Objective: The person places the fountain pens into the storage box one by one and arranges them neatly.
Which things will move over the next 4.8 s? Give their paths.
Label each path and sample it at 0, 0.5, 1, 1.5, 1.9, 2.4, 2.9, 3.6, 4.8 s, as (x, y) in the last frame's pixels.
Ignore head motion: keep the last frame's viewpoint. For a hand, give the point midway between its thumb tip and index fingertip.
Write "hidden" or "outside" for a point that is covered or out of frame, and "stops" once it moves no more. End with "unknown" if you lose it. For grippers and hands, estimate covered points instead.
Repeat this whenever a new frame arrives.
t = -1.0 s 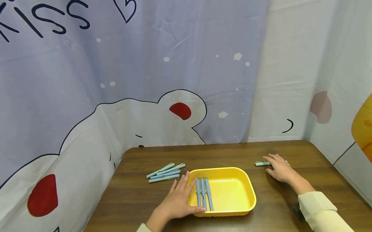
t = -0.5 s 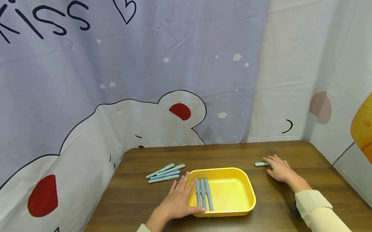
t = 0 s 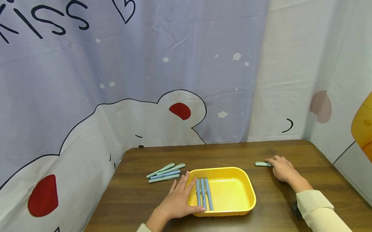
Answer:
light green fountain pen: (270, 164) (270, 167) (274, 170) (267, 170) (263, 172) (256, 176) (251, 177) (242, 180) (227, 182)
right hand: (266, 163) (269, 166) (268, 167) (261, 167) (259, 170) (253, 175) (246, 175) (240, 177) (223, 179)

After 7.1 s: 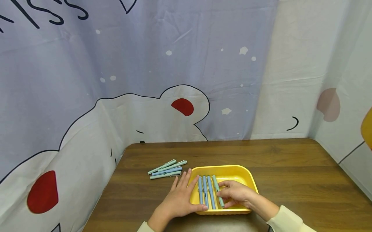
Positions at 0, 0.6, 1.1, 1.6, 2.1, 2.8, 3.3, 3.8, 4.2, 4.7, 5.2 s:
right hand: (214, 189) (213, 190) (213, 192) (214, 192) (217, 190) (226, 181) (232, 175) (241, 176) (241, 182) (239, 188) (239, 188)

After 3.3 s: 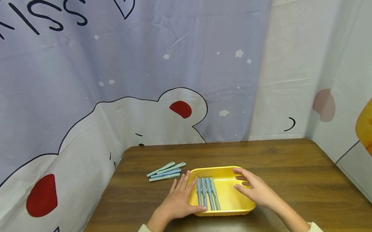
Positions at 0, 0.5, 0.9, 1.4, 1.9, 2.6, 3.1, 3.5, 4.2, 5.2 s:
light green fountain pen: (164, 178) (164, 178) (164, 178) (164, 178) (164, 178) (164, 178) (164, 178) (164, 178) (165, 178) (175, 180)
right hand: (230, 176) (239, 176) (239, 183) (237, 188) stops

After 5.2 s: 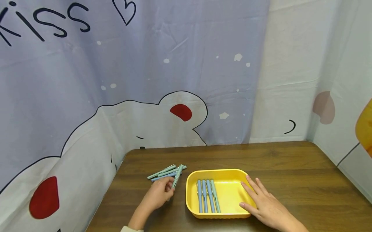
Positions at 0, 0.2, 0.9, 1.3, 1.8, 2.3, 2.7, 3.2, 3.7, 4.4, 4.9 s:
light green fountain pen: (176, 182) (180, 182) (197, 184) (207, 185) (217, 187) (225, 188) (230, 191) (236, 194) stops
left hand: (173, 185) (180, 183) (198, 186) (207, 187) (216, 189) (224, 189) (229, 193) (235, 197) (239, 201) (234, 191) (231, 183)

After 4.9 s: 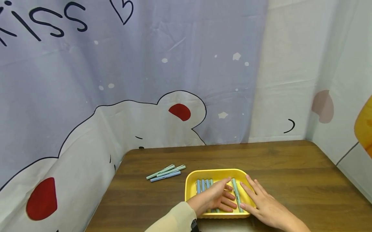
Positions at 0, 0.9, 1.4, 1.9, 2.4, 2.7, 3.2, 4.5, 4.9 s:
blue fountain pen: (166, 177) (166, 177) (166, 177) (166, 177) (166, 177) (165, 177) (167, 179) (183, 174) (192, 175)
left hand: (230, 183) (173, 166) (164, 172) (163, 176) (163, 178) (163, 178) (164, 180) (183, 177) (193, 178)

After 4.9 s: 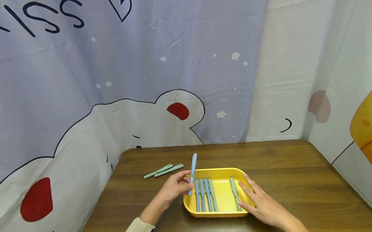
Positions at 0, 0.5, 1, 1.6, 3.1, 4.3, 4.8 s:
blue fountain pen: (192, 175) (206, 179) (215, 183) (220, 182) (228, 193) (232, 195) (232, 194)
left hand: (192, 178) (206, 183) (215, 185) (220, 183) (229, 197) (231, 198) (230, 193)

